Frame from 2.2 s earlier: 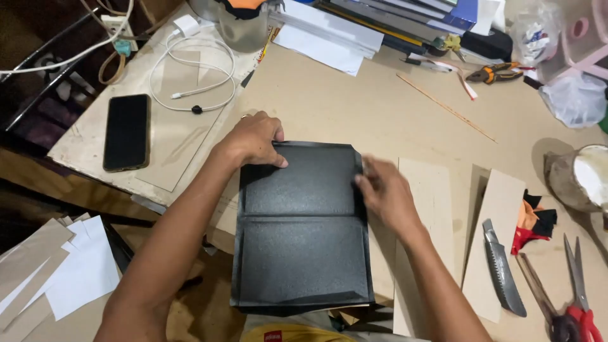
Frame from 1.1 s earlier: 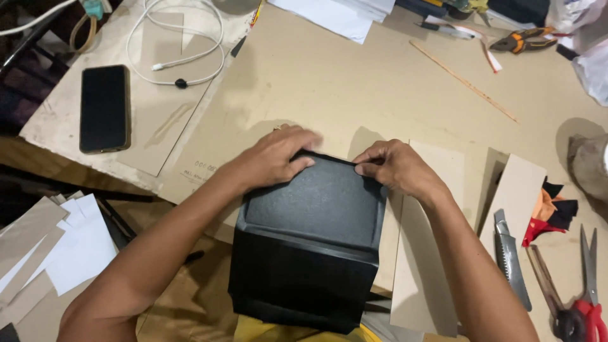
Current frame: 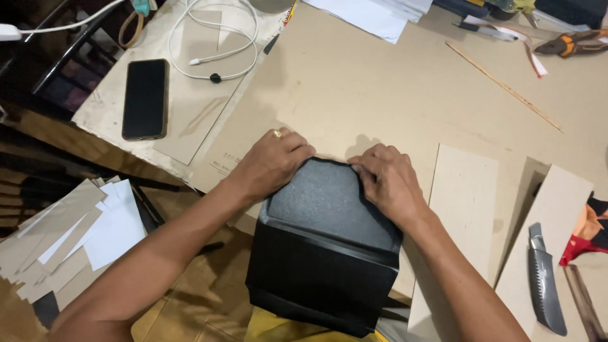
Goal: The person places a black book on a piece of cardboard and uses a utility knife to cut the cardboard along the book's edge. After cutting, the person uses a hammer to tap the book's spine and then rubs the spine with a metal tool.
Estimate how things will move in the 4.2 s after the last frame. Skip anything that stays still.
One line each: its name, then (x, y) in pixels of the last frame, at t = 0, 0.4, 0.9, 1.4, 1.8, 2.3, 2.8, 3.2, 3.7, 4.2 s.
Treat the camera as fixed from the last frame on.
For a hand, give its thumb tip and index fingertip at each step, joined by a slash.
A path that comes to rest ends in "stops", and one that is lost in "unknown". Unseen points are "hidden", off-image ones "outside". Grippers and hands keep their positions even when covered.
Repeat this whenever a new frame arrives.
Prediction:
black book cover: (326, 244) (324, 244) (324, 243) (340, 236) (364, 216) (367, 215) (365, 208) (363, 208) (361, 210) (357, 209)
grey utility knife: (544, 279) (544, 279) (544, 279) (544, 279) (544, 279) (538, 270) (554, 335) outside outside outside
narrow cardboard strip: (545, 247) (545, 247) (545, 247) (545, 247) (545, 247) (545, 247) (529, 249) (599, 281) outside outside
left hand: (308, 154)/(309, 154) (301, 161)/(299, 163) (260, 234)/(242, 234) (314, 184)/(304, 176) (447, 238)/(472, 213) (440, 262)/(439, 220) (427, 281)/(441, 213) (425, 285)/(443, 212) (425, 282)/(444, 212) (418, 281)/(439, 205)
right hand: (358, 166)/(349, 164) (360, 178)/(352, 172) (388, 184)/(374, 171) (444, 290)/(452, 267) (424, 278)/(428, 259) (518, 279)/(550, 268) (517, 317)/outside outside outside outside

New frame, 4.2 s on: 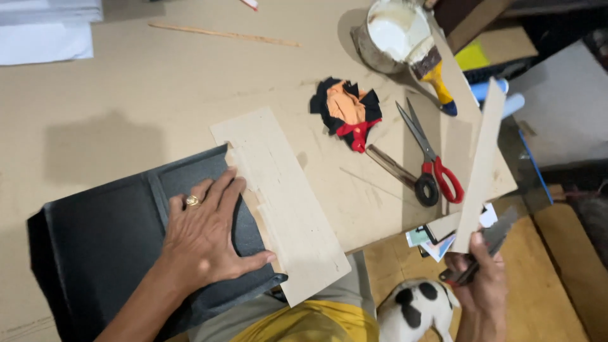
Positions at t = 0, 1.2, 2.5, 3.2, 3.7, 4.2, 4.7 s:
grey utility knife: (483, 249) (313, 264) (314, 274) (298, 315) (296, 315) (299, 312) (293, 310)
narrow cardboard strip: (480, 166) (252, 226) (250, 227) (247, 221) stops
left hand: (271, 256)/(242, 180) (214, 195)/(221, 163) (260, 216)/(244, 167) (271, 239)/(243, 170) (277, 242)/(244, 169) stops
right hand: (474, 238)/(471, 233) (293, 277)/(294, 248) (296, 280)/(298, 257) (300, 316)/(292, 279) (270, 318)/(291, 278) (272, 314)/(292, 279) (272, 313)/(291, 279)

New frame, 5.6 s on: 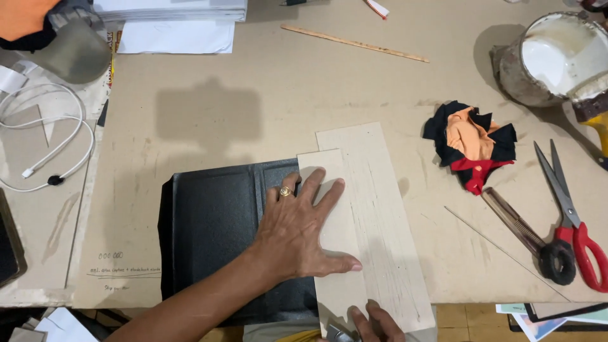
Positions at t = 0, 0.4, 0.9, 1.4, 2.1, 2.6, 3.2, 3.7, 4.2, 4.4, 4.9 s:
grey utility knife: (342, 334) (343, 338) outside outside outside outside hidden hidden outside outside outside
wide scored cardboard sheet: (372, 228) (374, 228) (366, 221) (365, 219) (366, 218) (367, 222) hidden hidden (372, 225) (364, 216) (367, 225)
left hand: (358, 269)/(340, 183) (359, 271)/(339, 185) (353, 270)/(338, 185) (353, 277)/(338, 185) (351, 280)/(338, 186) (353, 282)/(339, 185) (358, 281)/(344, 184) (355, 286)/(342, 181) (356, 277)/(345, 181) (353, 280)/(339, 187) (352, 290)/(341, 186)
right hand: outside/(350, 313) (334, 341)/(353, 316) outside/(353, 316) (318, 340)/(353, 318) outside/(352, 315) (317, 337)/(353, 316) unknown

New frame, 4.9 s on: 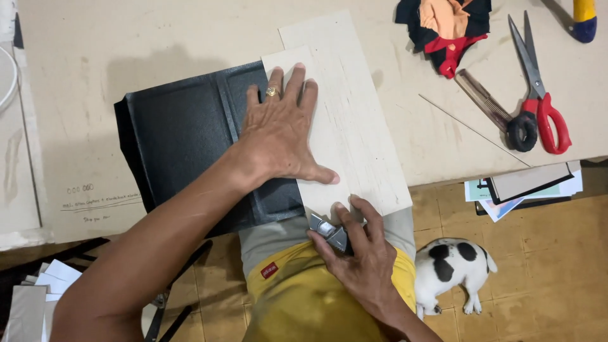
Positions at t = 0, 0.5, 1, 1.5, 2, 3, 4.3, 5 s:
grey utility knife: (333, 234) (362, 236) (410, 179) (335, 92) (328, 92) (411, 219) (345, 237) (348, 238)
wide scored cardboard sheet: (344, 118) (342, 121) (342, 121) (342, 121) (342, 121) (342, 121) (351, 135) (353, 135)
right hand: (310, 232)/(337, 208) (341, 242)/(357, 208) (413, 201)/(419, 167) (336, 113)/(343, 73) (331, 110)/(336, 71) (390, 214)/(400, 222) (343, 244)/(348, 226) (348, 242)/(351, 217)

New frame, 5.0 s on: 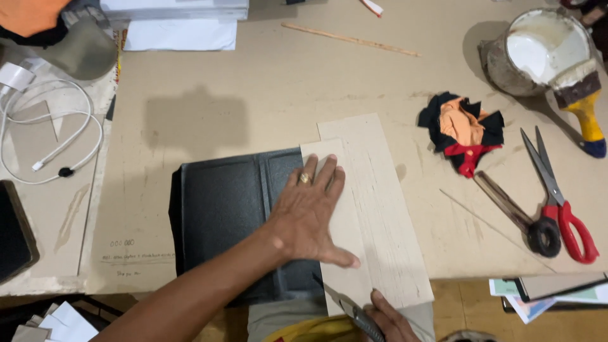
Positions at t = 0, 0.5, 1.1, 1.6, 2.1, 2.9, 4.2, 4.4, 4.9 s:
grey utility knife: (363, 320) (364, 318) (358, 319) (359, 318) (358, 319) (362, 322) (366, 323) (366, 322) (383, 328)
wide scored cardboard sheet: (373, 214) (373, 209) (371, 210) (371, 210) (371, 211) (368, 203) (369, 201) (369, 200) (368, 208)
left hand: (357, 269)/(343, 169) (336, 218)/(338, 168) (338, 220)/(336, 170) (338, 221)/(335, 169) (337, 223)/(334, 171) (338, 225)/(334, 177) (354, 262)/(338, 173) stops
right hand: (362, 325)/(367, 297) (362, 319)/(368, 302) (368, 329)/(365, 304) (358, 318)/(361, 301) (358, 320)/(362, 302) (361, 321)/(364, 305) (361, 313)/(365, 305) (361, 315)/(366, 304) (365, 330)/(373, 313)

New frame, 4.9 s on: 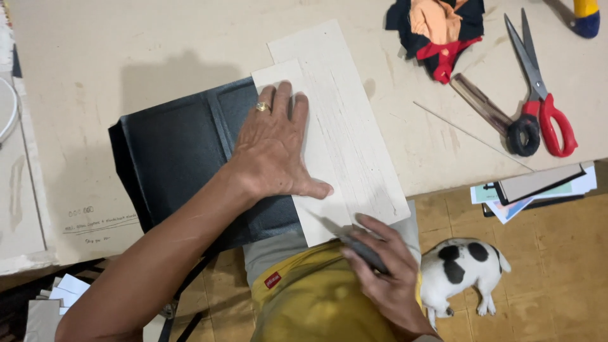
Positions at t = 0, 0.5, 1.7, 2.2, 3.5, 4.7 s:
grey utility knife: (361, 250) (413, 188) (316, 101) (324, 132) (349, 149) (313, 108)
right hand: (344, 254)/(350, 238) (406, 199)/(410, 179) (321, 124)/(324, 84) (330, 154)/(330, 116) (349, 176)/(356, 134) (317, 124)/(319, 90)

